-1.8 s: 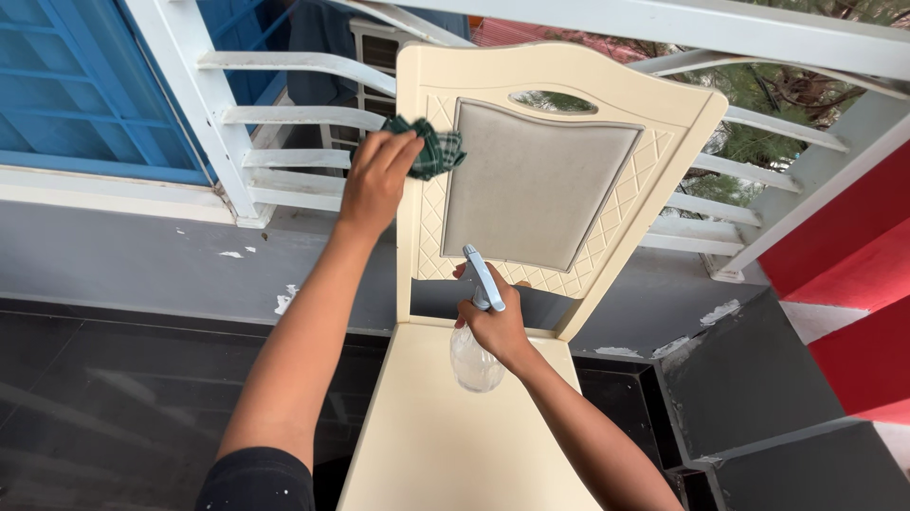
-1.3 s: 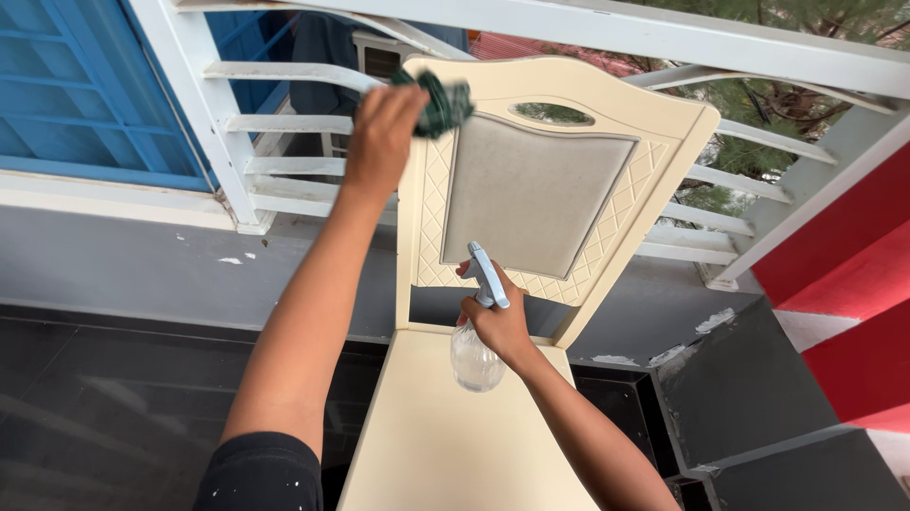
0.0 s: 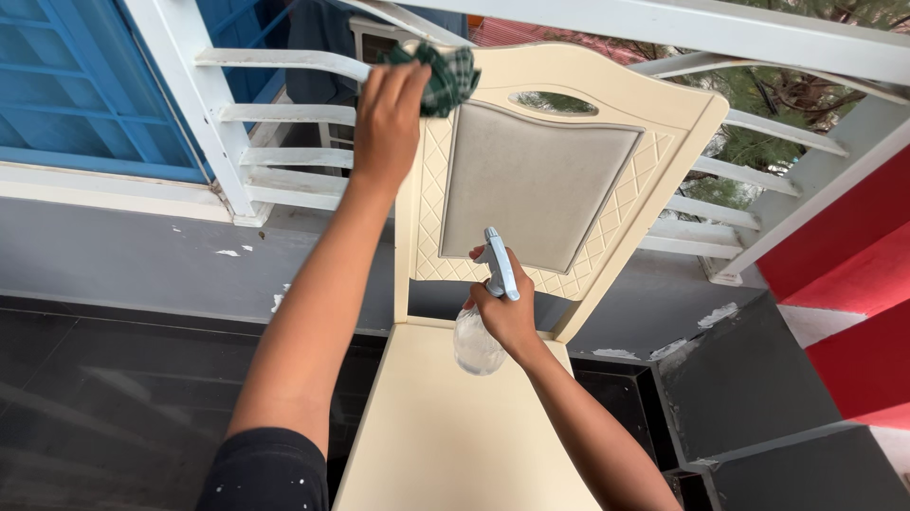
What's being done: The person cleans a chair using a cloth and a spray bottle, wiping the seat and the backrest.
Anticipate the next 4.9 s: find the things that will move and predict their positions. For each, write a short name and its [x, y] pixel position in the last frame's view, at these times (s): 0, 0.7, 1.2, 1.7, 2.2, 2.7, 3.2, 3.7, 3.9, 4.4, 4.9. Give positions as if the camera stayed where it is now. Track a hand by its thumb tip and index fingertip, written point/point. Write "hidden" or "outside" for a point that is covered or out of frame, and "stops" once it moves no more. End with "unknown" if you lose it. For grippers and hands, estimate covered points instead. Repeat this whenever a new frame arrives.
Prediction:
green plaid cloth: [439, 78] [457, 156] [449, 69] [434, 232] [427, 270] [427, 272] [456, 267] [447, 262] [490, 268] [504, 281] [446, 261]
clear spray bottle with light blue trigger: [486, 308] [487, 312] [485, 316] [487, 331] [493, 366] [504, 365] [525, 379] [514, 384] [525, 387] [537, 390] [535, 381]
left hand: [414, 97]/[423, 74] [438, 168]/[443, 146] [424, 81]/[435, 56] [421, 244]/[426, 230] [421, 275]/[425, 267] [420, 279]/[429, 269] [449, 275]/[458, 262] [435, 267]/[444, 256] [478, 272]/[487, 261] [492, 285]/[504, 275] [435, 265]/[445, 255]
right hand: [480, 291]/[476, 255] [483, 294]/[478, 259] [479, 300]/[474, 265] [479, 317]/[477, 283] [475, 344]/[472, 322] [491, 341]/[495, 321] [517, 355]/[518, 330] [505, 365]/[506, 335] [516, 366]/[519, 336] [530, 367]/[535, 339] [530, 361]/[535, 331]

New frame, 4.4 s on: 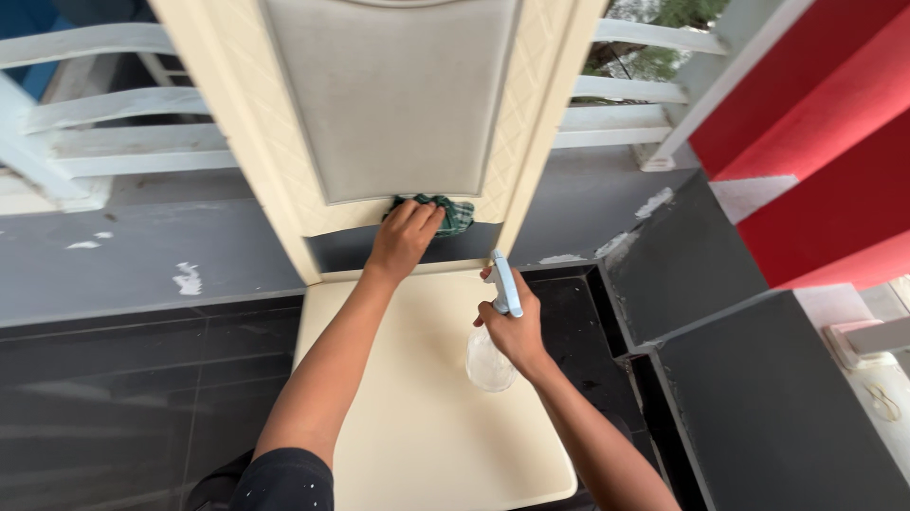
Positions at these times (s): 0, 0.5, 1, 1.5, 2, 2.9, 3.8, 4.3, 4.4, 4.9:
green plaid cloth: [441, 214] [367, 209] [471, 210] [389, 217] [452, 222] [350, 223] [462, 209] [491, 241] [482, 262] [487, 267]
clear spray bottle with light blue trigger: [496, 328] [491, 321] [507, 324] [500, 331] [520, 334] [499, 330] [535, 347] [542, 346] [546, 346] [540, 340]
left hand: [430, 222]/[439, 208] [356, 217]/[364, 203] [463, 219]/[472, 205] [379, 222]/[389, 210] [437, 228]/[447, 216] [338, 228]/[345, 215] [448, 217]/[459, 204] [477, 248]/[484, 236] [471, 266]/[479, 256] [471, 265]/[485, 257]
right hand: [485, 306]/[485, 274] [483, 302]/[482, 267] [501, 303]/[502, 272] [495, 307]/[498, 276] [513, 310]/[517, 280] [493, 311]/[492, 279] [522, 316]/[522, 296] [531, 319]/[531, 292] [534, 322]/[537, 292] [530, 315]/[532, 287]

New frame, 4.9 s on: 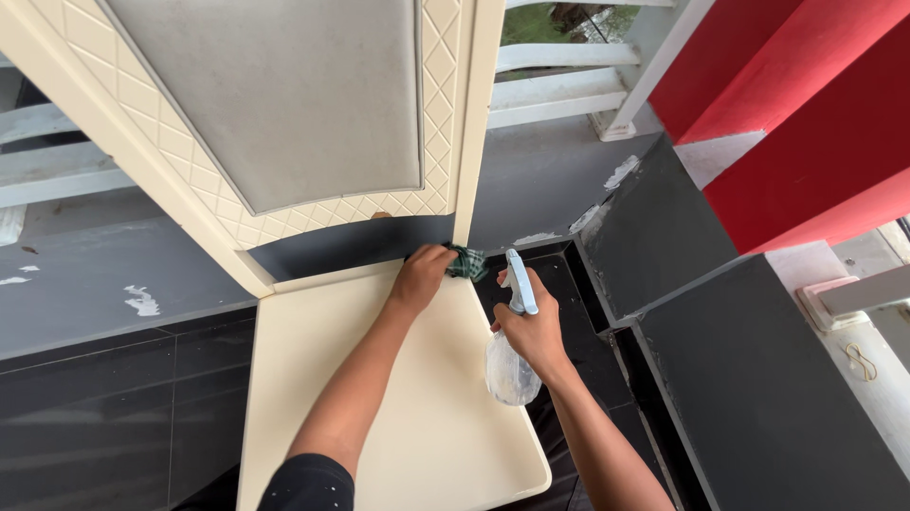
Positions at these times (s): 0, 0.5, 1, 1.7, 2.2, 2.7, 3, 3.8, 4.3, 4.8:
green plaid cloth: [458, 261] [470, 242] [442, 223] [410, 226] [458, 188] [472, 145] [458, 213] [478, 225] [453, 200] [458, 145]
clear spray bottle with light blue trigger: [515, 335] [513, 337] [500, 322] [498, 311] [511, 310] [512, 320] [515, 330] [523, 331] [505, 339] [505, 313]
left hand: [442, 261]/[455, 251] [463, 245]/[468, 238] [425, 231]/[438, 217] [406, 232]/[416, 224] [442, 201]/[454, 184] [453, 162]/[466, 142] [445, 217]/[458, 202] [465, 232]/[477, 221] [442, 208]/[451, 191] [438, 155]/[454, 134]
right hand: [501, 311]/[501, 281] [500, 314]/[500, 280] [488, 301]/[486, 268] [489, 292]/[487, 258] [502, 289]/[503, 252] [503, 299]/[504, 263] [505, 307]/[506, 271] [514, 310]/[515, 274] [494, 315]/[494, 279] [497, 294]/[498, 250]

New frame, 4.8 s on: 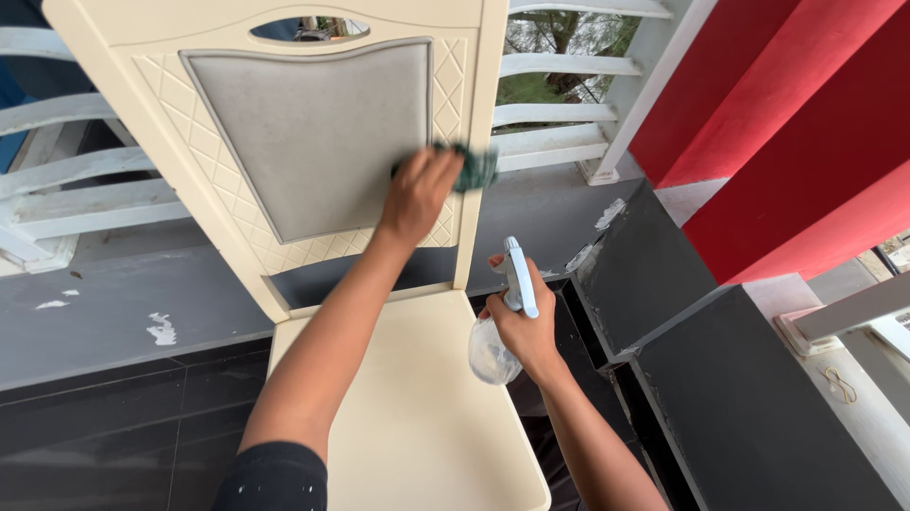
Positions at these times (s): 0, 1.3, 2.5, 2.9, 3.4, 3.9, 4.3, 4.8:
green plaid cloth: [461, 166] [449, 196] [480, 67] [474, 190] [483, 201] [467, 151] [466, 24] [485, 93]
left hand: [443, 175]/[457, 156] [435, 202]/[450, 187] [457, 84]/[471, 63] [458, 189]/[473, 178] [467, 200]/[483, 190] [447, 150]/[469, 135] [440, 31]/[455, 10] [464, 103]/[492, 84]
right hand: [495, 298]/[496, 258] [492, 280]/[493, 245] [496, 298]/[496, 258] [495, 298]/[494, 260] [500, 301]/[498, 266] [493, 304]/[489, 266] stops

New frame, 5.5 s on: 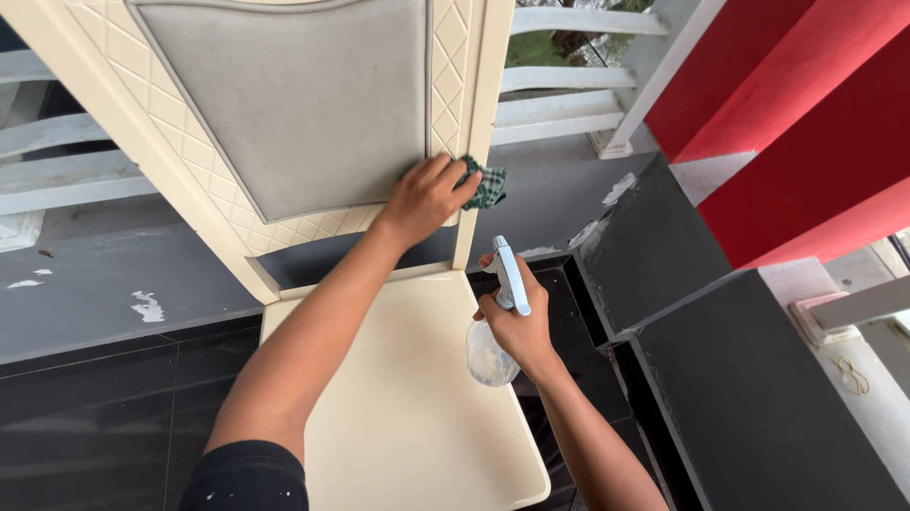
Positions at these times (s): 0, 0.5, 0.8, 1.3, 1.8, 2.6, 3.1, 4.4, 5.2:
green plaid cloth: [476, 185] [464, 221] [468, 201] [460, 247] [485, 119] [470, 123] [430, 140] [404, 4] outside
clear spray bottle with light blue trigger: [498, 318] [499, 321] [499, 322] [501, 325] [499, 331] [499, 320] [517, 226] [522, 229] [523, 231]
left hand: [461, 185]/[479, 172] [453, 223]/[466, 214] [447, 210]/[463, 195] [458, 250]/[453, 252] [471, 132]/[481, 108] [451, 114]/[466, 104] [415, 148]/[426, 135] [374, 7]/outside outside
right hand: [488, 300]/[486, 260] [486, 301]/[486, 263] [488, 305]/[486, 267] [489, 307]/[489, 270] [490, 310]/[488, 275] [485, 297]/[481, 256] [503, 196]/[501, 152] [512, 196]/[512, 149] [512, 201]/[508, 146]

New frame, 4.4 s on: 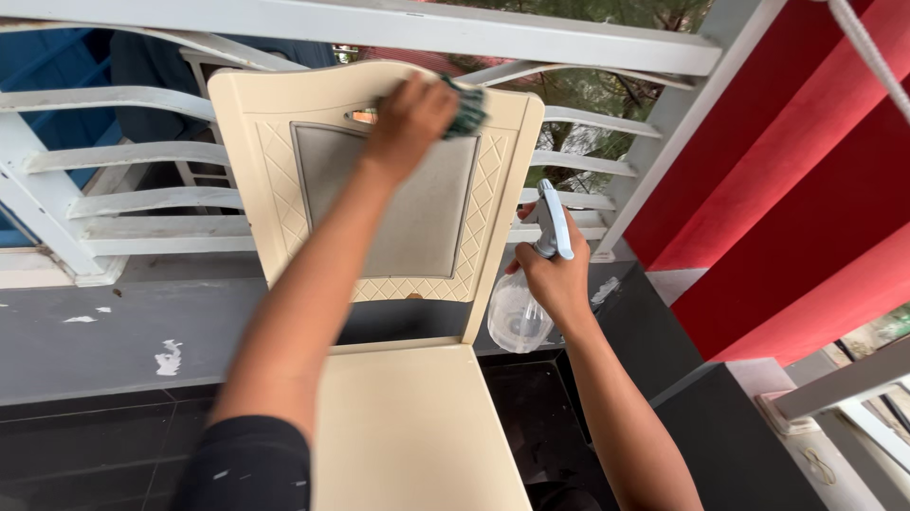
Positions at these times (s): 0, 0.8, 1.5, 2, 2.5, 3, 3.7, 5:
green plaid cloth: [455, 109] [442, 65] [434, 64] [380, 51] [306, 77] [353, 51] [336, 56] [314, 97]
clear spray bottle with light blue trigger: [530, 275] [531, 275] [517, 282] [478, 219] [417, 184] [432, 197] [480, 204] [505, 247]
left hand: [433, 109]/[449, 94] [425, 54]/[425, 54] [421, 51]/[430, 56] [385, 79]/[380, 31] [283, 87]/[291, 49] [338, 57]/[343, 18] [317, 52]/[328, 23] [304, 114]/[321, 94]
right hand: [524, 248]/[526, 213] [525, 250]/[524, 209] [508, 258]/[504, 218] [468, 193]/[465, 146] [396, 156]/[392, 119] [416, 168]/[409, 126] [472, 176]/[468, 128] [497, 221]/[497, 178]

